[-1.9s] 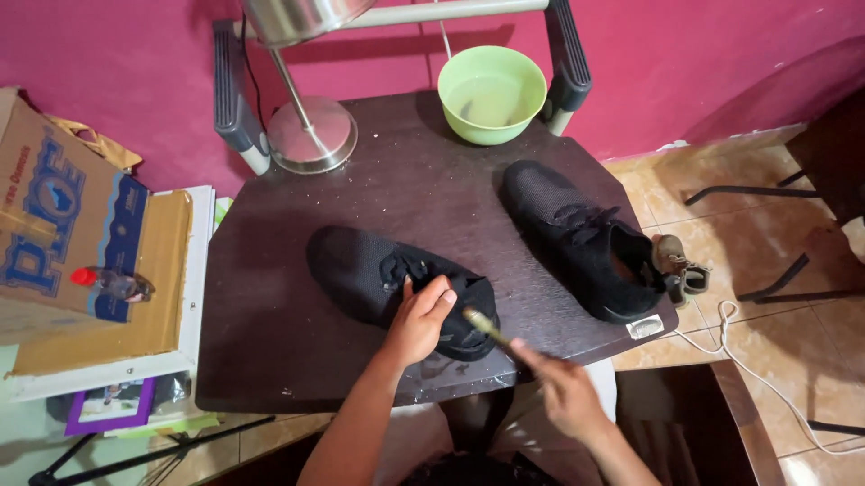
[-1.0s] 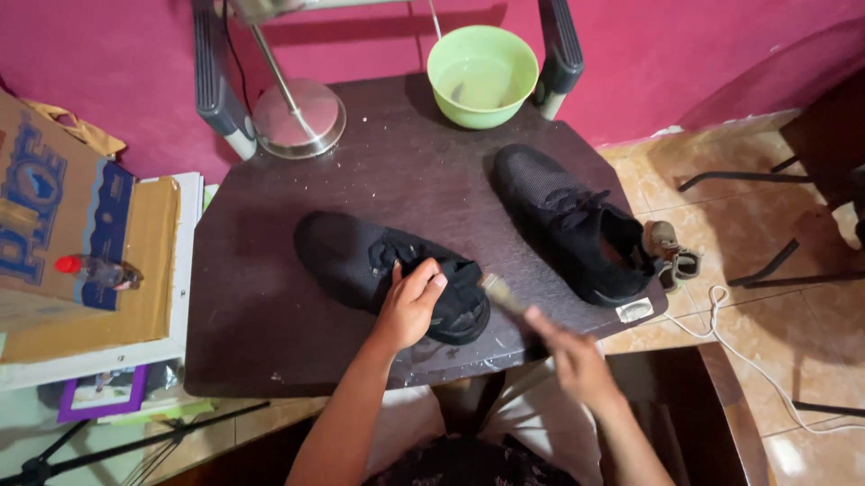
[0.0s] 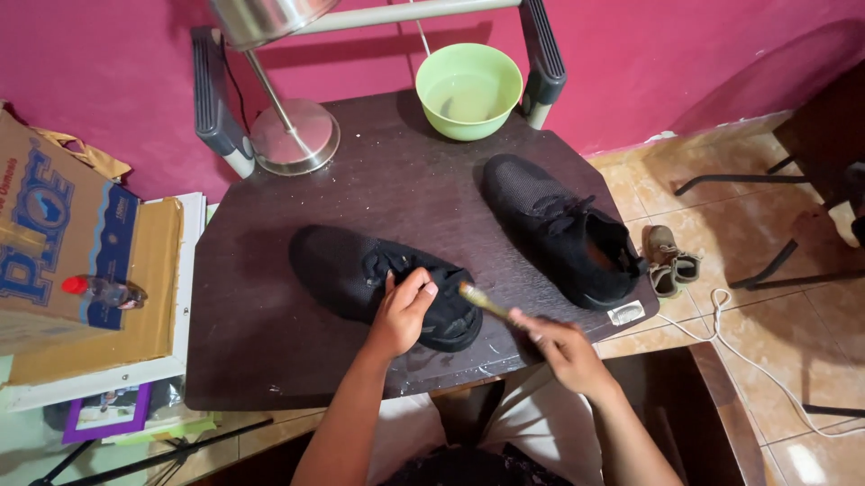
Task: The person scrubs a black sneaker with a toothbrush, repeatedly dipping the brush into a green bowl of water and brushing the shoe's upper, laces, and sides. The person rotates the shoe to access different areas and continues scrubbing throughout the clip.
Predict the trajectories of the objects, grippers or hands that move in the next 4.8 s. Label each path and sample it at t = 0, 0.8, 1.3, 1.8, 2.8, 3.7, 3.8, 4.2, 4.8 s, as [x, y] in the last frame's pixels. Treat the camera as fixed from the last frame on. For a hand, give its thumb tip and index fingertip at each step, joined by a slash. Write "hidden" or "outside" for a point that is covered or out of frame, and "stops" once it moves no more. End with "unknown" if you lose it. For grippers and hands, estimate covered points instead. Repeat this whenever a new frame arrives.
black sneaker: [384, 283] [380, 281] [385, 281] [383, 278] [424, 292] [420, 287] [420, 282] [408, 250] [407, 255]
yellow toothbrush: [500, 312] [486, 331] [497, 315] [492, 336] [529, 237] [506, 73] [509, 76] [496, 98] [498, 84]
left hand: [431, 284]/[420, 298] [434, 287]/[432, 290] [442, 289]/[446, 287] [442, 295]/[445, 295] [407, 386]/[424, 372] [420, 387]/[412, 362] [416, 375]/[406, 352] [418, 333]/[404, 323] [418, 340]/[403, 331]
right hand: [533, 333]/[513, 314] [519, 342]/[502, 331] [528, 331]/[515, 317] [525, 345]/[512, 340] [549, 274]/[540, 250] [520, 87]/[512, 77] [517, 99]/[513, 74] [509, 112]/[505, 97] [511, 117]/[511, 94]

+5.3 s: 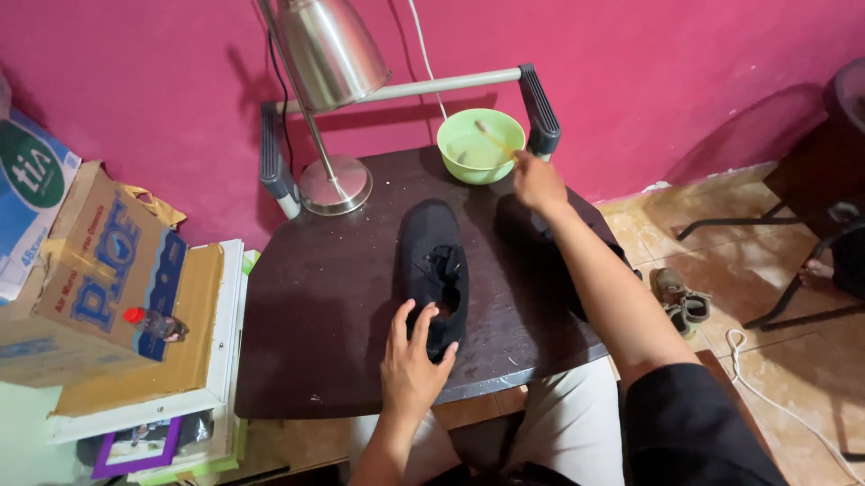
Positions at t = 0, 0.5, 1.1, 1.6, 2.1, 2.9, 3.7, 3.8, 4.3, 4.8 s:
black sneaker: [434, 279] [409, 274] [338, 289] stops
black sneaker: [551, 246] [551, 246] [570, 266] [574, 264] [585, 274] [486, 305] [466, 323] [466, 326] stops
yellow toothbrush: [504, 144] [598, 154] [641, 250] [651, 237] [702, 222] [528, 193] [532, 325] [507, 338] [510, 342] [527, 317]
left hand: [454, 346]/[435, 310] [418, 338]/[382, 320] [352, 389]/[292, 358] [310, 471]/[251, 459] [335, 465]/[296, 447] [501, 318]/[485, 285] [480, 272]/[462, 283] [481, 278]/[467, 286] [474, 283]/[462, 293] [474, 283]/[462, 293]
right hand: [520, 167]/[513, 152] [615, 182]/[604, 189] [601, 299]/[645, 295] [601, 292]/[633, 271] [634, 266]/[674, 267] [501, 251]/[532, 236] [553, 368]/[551, 324] [540, 377]/[520, 342] [553, 375]/[523, 346] [562, 352]/[541, 326]

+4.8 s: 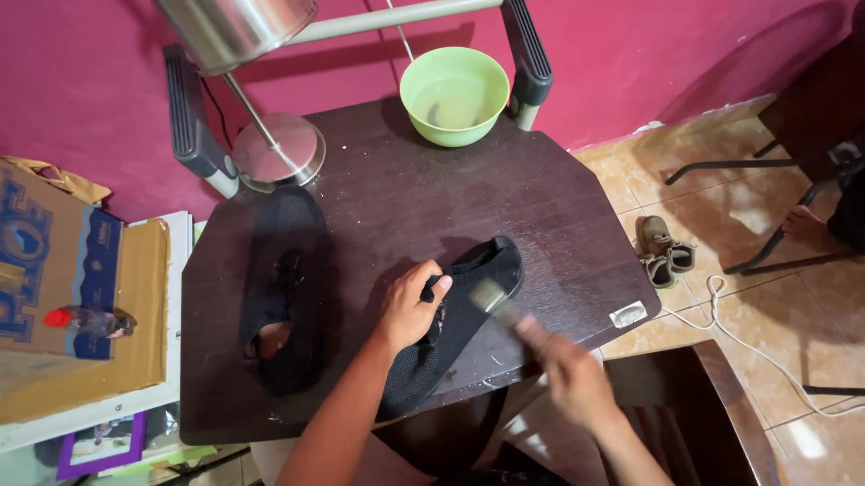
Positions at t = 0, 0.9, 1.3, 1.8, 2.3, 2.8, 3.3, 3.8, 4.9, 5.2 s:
yellow toothbrush: [508, 315] [519, 315] [486, 355] [511, 313] [521, 308] [484, 341] [490, 335] [512, 282] [481, 356] [504, 303]
left hand: [446, 279]/[432, 289] [448, 281]/[438, 285] [448, 280]/[438, 286] [446, 281]/[438, 285] [446, 282]/[437, 286] [442, 275]/[431, 273] stops
right hand: [548, 353]/[523, 326] [555, 354]/[534, 324] [544, 391]/[499, 373] [561, 357]/[529, 325] [549, 345]/[550, 363] [530, 373]/[506, 371] [540, 358]/[533, 363] [547, 318]/[527, 308] [530, 380]/[537, 394] [544, 346]/[524, 337]

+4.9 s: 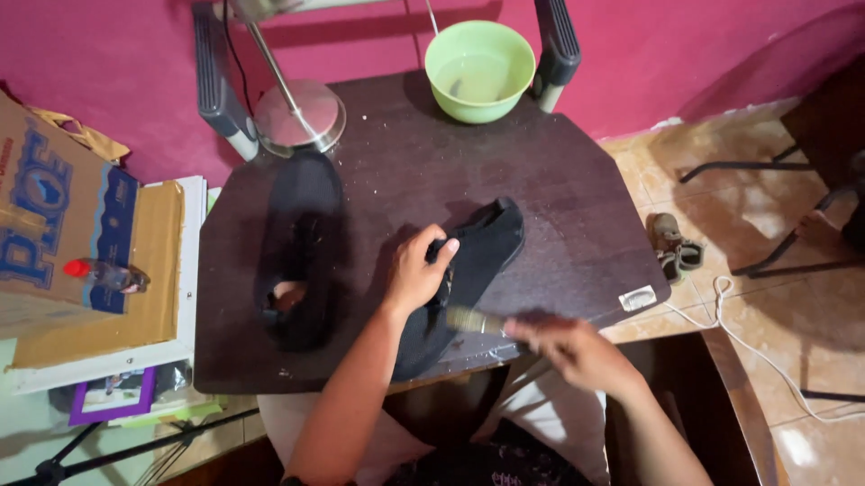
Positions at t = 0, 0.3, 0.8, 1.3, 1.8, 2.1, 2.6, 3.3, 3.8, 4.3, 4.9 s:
yellow toothbrush: [492, 324] [518, 275] [514, 283] [502, 312] [493, 317] [528, 261] [536, 256] [512, 80] [505, 69] [522, 22] [507, 64]
right hand: [539, 350]/[545, 363] [554, 318]/[535, 309] [547, 319]/[539, 324] [544, 338]/[526, 337] [535, 341]/[517, 337] [555, 298]/[541, 287] [572, 291]/[557, 286] [518, 86]/[532, 74] [511, 72]/[528, 68] [538, 69]/[542, 15] [526, 101]/[513, 68]

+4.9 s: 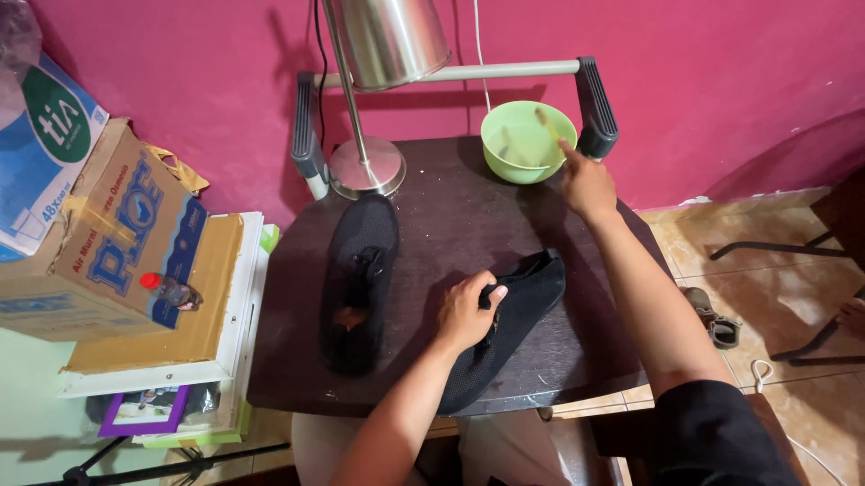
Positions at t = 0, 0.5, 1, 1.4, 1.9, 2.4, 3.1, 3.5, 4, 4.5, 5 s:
yellow toothbrush: [556, 138] [552, 144] [577, 153] [558, 327] [571, 312] [551, 323] [547, 323] [565, 307] [540, 341] [542, 360] [567, 321]
right hand: [571, 169]/[560, 141] [567, 170]/[555, 148] [585, 181]/[578, 150] [587, 376]/[573, 341] [597, 359]/[582, 348] [587, 357]/[575, 367] [583, 362]/[571, 366] [604, 345]/[582, 314] [586, 369]/[555, 351] [574, 380]/[555, 379] [596, 349]/[586, 364]

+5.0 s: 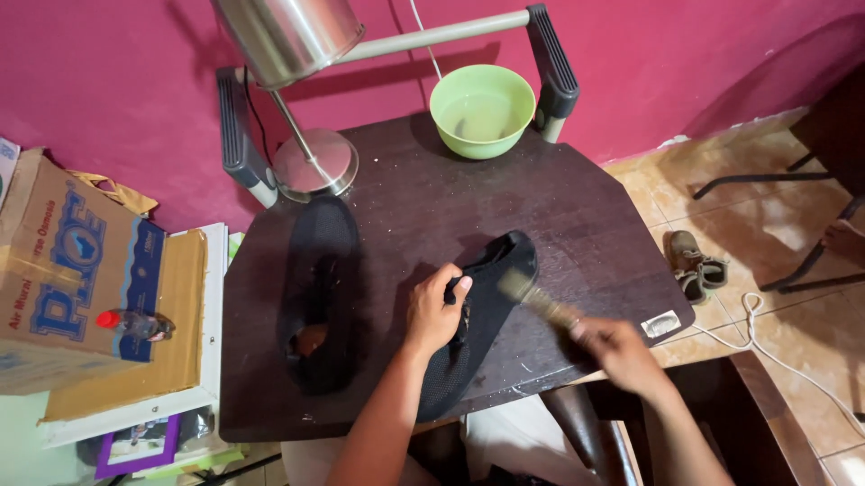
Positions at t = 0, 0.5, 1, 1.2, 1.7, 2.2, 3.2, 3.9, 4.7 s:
yellow toothbrush: [543, 304] [544, 310] [518, 352] [518, 353] hidden hidden hidden [535, 308] [535, 304]
right hand: [576, 330]/[568, 345] [573, 338]/[565, 353] [557, 369]/[539, 376] [570, 360]/[552, 359] outside unknown

